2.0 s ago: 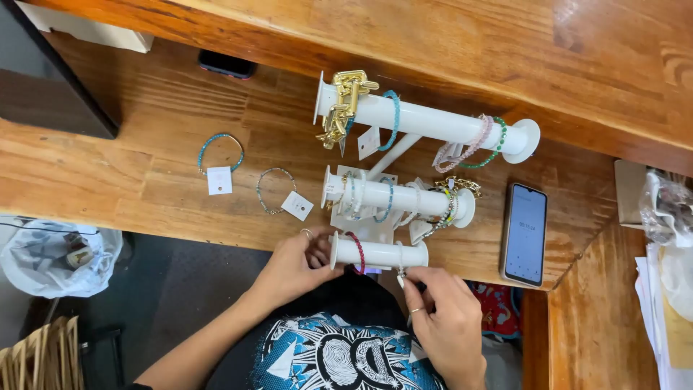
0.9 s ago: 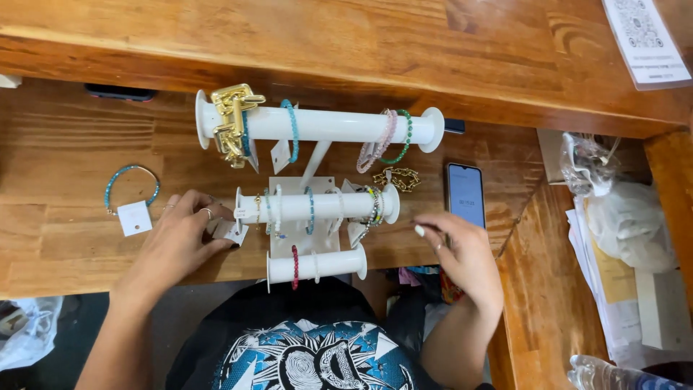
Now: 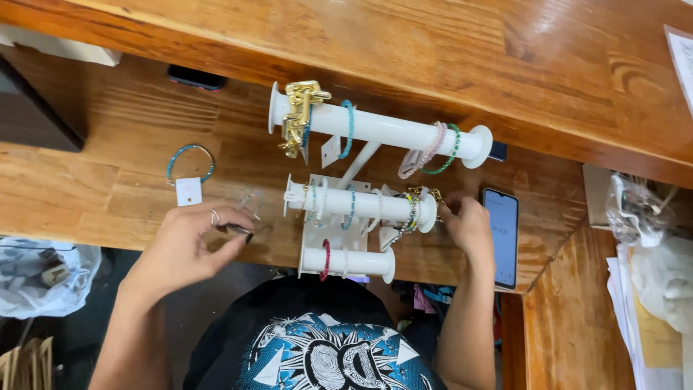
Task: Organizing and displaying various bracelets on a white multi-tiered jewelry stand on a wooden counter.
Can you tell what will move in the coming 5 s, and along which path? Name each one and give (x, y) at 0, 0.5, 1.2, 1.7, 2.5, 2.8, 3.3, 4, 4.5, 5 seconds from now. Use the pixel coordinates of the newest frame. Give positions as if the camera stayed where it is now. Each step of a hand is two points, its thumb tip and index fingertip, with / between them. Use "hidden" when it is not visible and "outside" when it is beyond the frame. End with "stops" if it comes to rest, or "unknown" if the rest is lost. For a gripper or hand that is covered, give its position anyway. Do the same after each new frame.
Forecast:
thin silvery beaded bracelet: (248, 207) (301, 248) (299, 263) (309, 260) stops
turquoise and silver bangle: (191, 166) (191, 166) (191, 166) (191, 166) (188, 178) (179, 170) (180, 197) (297, 249) (293, 246) (303, 251)
small gold chain bracelet: (429, 196) (421, 257) (385, 273) (354, 263) stops
left hand: (246, 240)/(254, 227) (263, 283)/(311, 263) (295, 288)/(310, 253) (161, 181)/(169, 176) (185, 192)/(178, 189) (165, 185)/(165, 199) (171, 195)/(174, 199) (299, 284)/(291, 286) (308, 282)/(282, 288) (313, 275)/(291, 258)
right hand: (438, 208)/(442, 205) (435, 244)/(437, 239) (389, 285)/(403, 268) (378, 265)/(379, 246) (406, 275)/(405, 265) (408, 271)/(407, 264) (415, 270)/(413, 268) stops

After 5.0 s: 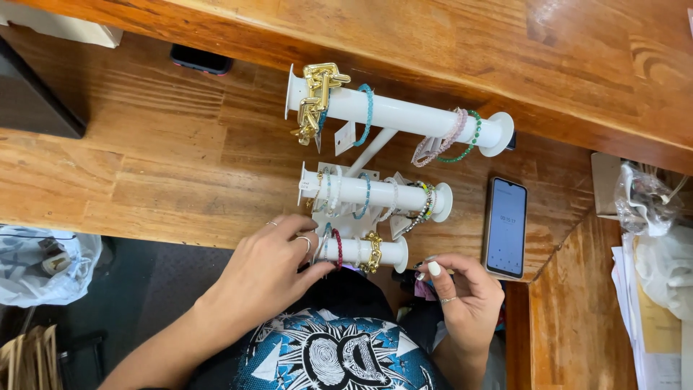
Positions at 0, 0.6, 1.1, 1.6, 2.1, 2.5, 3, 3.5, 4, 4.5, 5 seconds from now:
green beaded bracelet: (463, 138) (463, 138) (464, 139) (504, 134) (472, 155) (454, 167) (436, 178) stops
chunky gold link bracelet: (316, 102) (316, 102) (316, 102) (316, 102) (319, 90) (315, 85) (276, 98) (252, 155) (232, 153) (260, 127) (260, 127)
pink crystal bracelet: (446, 136) (446, 136) (446, 136) (446, 136) (446, 136) (446, 136) (446, 136) (446, 136) (451, 139) (493, 138) (467, 166)
left hand: (331, 267)/(307, 250) (335, 289)/(330, 240) (271, 255)/(259, 224) (321, 128)/(288, 63) (315, 98)/(311, 73) (294, 85)/(301, 60) (242, 84)/(253, 85) (232, 132)/(238, 135) (221, 148)/(200, 135) (328, 161)/(316, 144) (337, 146)/(308, 135)
right hand: (433, 266)/(431, 263) (486, 201)/(485, 200) (451, 164)/(455, 162) (506, 154)/(506, 158) (461, 158)/(460, 153) (449, 179)/(448, 184) (460, 186)/(462, 179) (479, 189)/(476, 187) (442, 157)/(446, 157) (499, 154)/(503, 149) (468, 156)/(469, 140)

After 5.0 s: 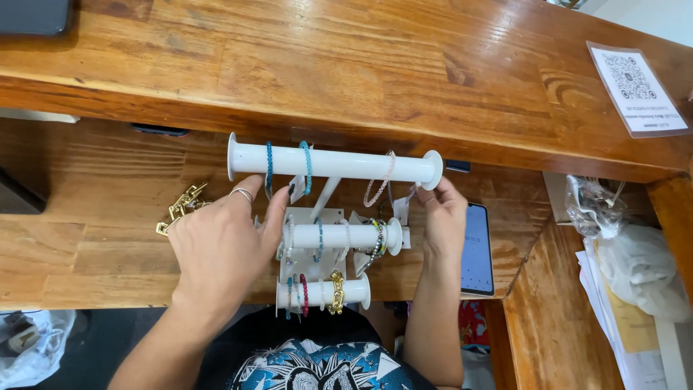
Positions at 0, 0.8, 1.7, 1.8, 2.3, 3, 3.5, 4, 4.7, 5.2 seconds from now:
dark teal beaded bracelet: (269, 169) (241, 150) (220, 207) stops
pale pink crystal bracelet: (379, 180) (379, 180) (379, 180) (379, 180) (381, 181) (420, 198) (392, 204) stops
light blue beaded bracelet: (306, 168) (306, 168) (306, 168) (306, 168) (306, 168) (308, 162) (301, 152) (223, 159) (223, 193) (223, 193)
thin pale beaded bracelet: hidden hidden hidden hidden hidden hidden hidden (389, 234) (386, 247) (405, 237)
left hand: (286, 193)/(258, 185) (239, 162)/(228, 175) (209, 206)/(211, 206) (206, 211)/(198, 213) (214, 209)/(216, 204) (309, 172)/(300, 148) (292, 146)/(293, 114) (190, 139)/(144, 124) (194, 189)/(190, 180) (230, 254)/(245, 241)
right hand: (418, 184)/(416, 170) (406, 236)/(413, 212) (412, 240)/(407, 233) (411, 240)/(406, 232) (381, 201)/(391, 197) (435, 183)/(433, 173) (401, 214)/(403, 208) (414, 246)/(414, 242) (374, 269)/(376, 262) (410, 260)/(410, 259)

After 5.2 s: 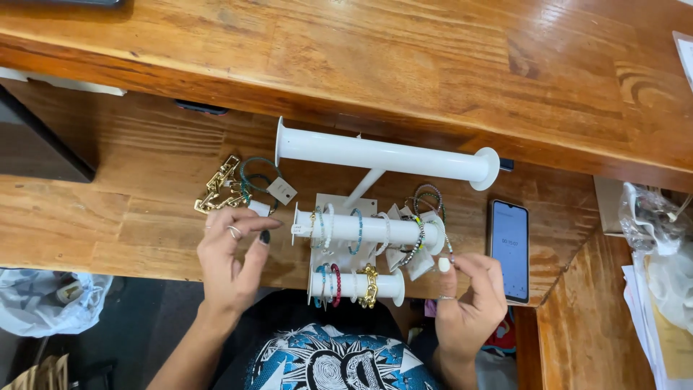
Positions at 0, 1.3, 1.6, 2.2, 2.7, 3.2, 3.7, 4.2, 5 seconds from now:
thin gold beaded bracelet: (312, 223) (267, 218) (257, 194) (269, 203) hidden hidden hidden hidden hidden
yellow-green beaded bracelet: (418, 235) (418, 235) (418, 235) (418, 234) (428, 234) (433, 238) hidden hidden hidden
pale green crystal bracelet: (322, 227) (322, 227) (322, 227) (322, 227) (322, 227) (322, 227) (305, 227) (298, 223) (260, 198)
left hand: (262, 238)/(276, 225) (263, 194)/(272, 211) (260, 174)/(270, 181) (251, 210)/(251, 204) (324, 238)/(308, 209) (299, 229)/(297, 219) (306, 215)/(305, 217) (283, 200)/(289, 200) (253, 193)/(257, 177)
right hand: (445, 260)/(445, 259) (435, 221)/(438, 213) (450, 247)/(448, 245) (409, 262)/(414, 255) (438, 260)/(439, 256) (439, 248)/(428, 231) (456, 229)/(458, 226) (438, 262)/(441, 258) (423, 259)/(427, 251)

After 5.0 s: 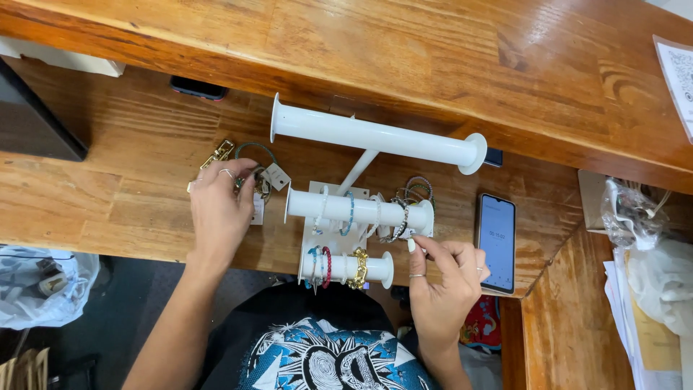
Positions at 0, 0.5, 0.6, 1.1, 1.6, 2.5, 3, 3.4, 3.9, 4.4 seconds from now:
silver metal beaded bracelet: (401, 220) (402, 219) (402, 218) (430, 220) hidden hidden hidden hidden hidden hidden
white beaded bracelet: (323, 208) (324, 201) (324, 199) (313, 197) (299, 193) (274, 189) (253, 187) stops
black beaded bracelet: (404, 219) (404, 219) (404, 219) (404, 219) (404, 219) (398, 216) (398, 215) (426, 221) (431, 220) (432, 215)
blue and clear beaded bracelet: (349, 213) (349, 213) (349, 213) (349, 213) (349, 213) (349, 213) (349, 213) (337, 213) (319, 211) (298, 210)
left hand: (248, 179)/(253, 164) (345, 232)/(336, 204) (331, 215)/(337, 200) (312, 204)/(314, 191) (294, 202)/(294, 191) (268, 195)/(255, 174) (326, 225)/(339, 217) (342, 220)/(348, 225) (317, 191)/(314, 209) (289, 199)/(287, 211)
right hand: (414, 245)/(417, 238) (392, 236)/(404, 234) (400, 238)/(406, 233) (438, 233)/(441, 224) (415, 225)/(409, 209) (404, 221)/(406, 221) (408, 217)/(411, 220) (446, 228)/(443, 225) (434, 221)/(428, 215) (423, 219)/(426, 206)

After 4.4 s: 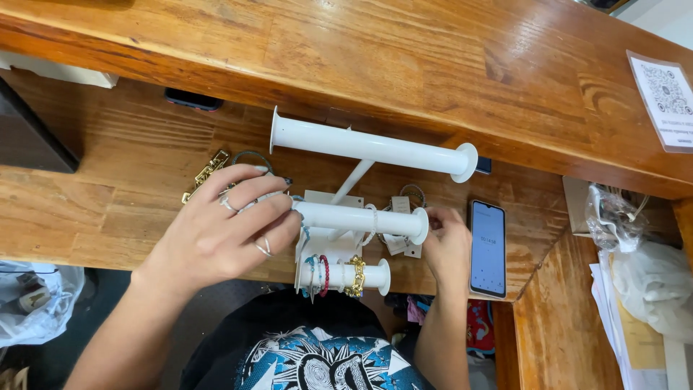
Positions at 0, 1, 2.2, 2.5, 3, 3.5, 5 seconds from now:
turquoise and silver bangle: (310, 276) (310, 276) (311, 277) (311, 272) (324, 266) (327, 271) (270, 225)
small gold chain bracelet: (355, 276) (355, 276) (355, 276) (355, 276) (355, 270) (360, 276) (381, 246)
blue and clear beaded bracelet: (302, 220) (285, 186) stops
left hand: (293, 210)/(292, 222) (268, 211)/(285, 199) (318, 296)/(316, 261) (314, 287)/(314, 262) (319, 285)/(337, 261) (316, 270)/(328, 248) (284, 247)/(284, 236)
right hand: (419, 226)/(421, 214) (383, 220)/(380, 218) (422, 226)/(415, 212) (418, 255)/(415, 249) (364, 284)/(357, 273) (371, 279)/(363, 276) (407, 237)/(409, 233)

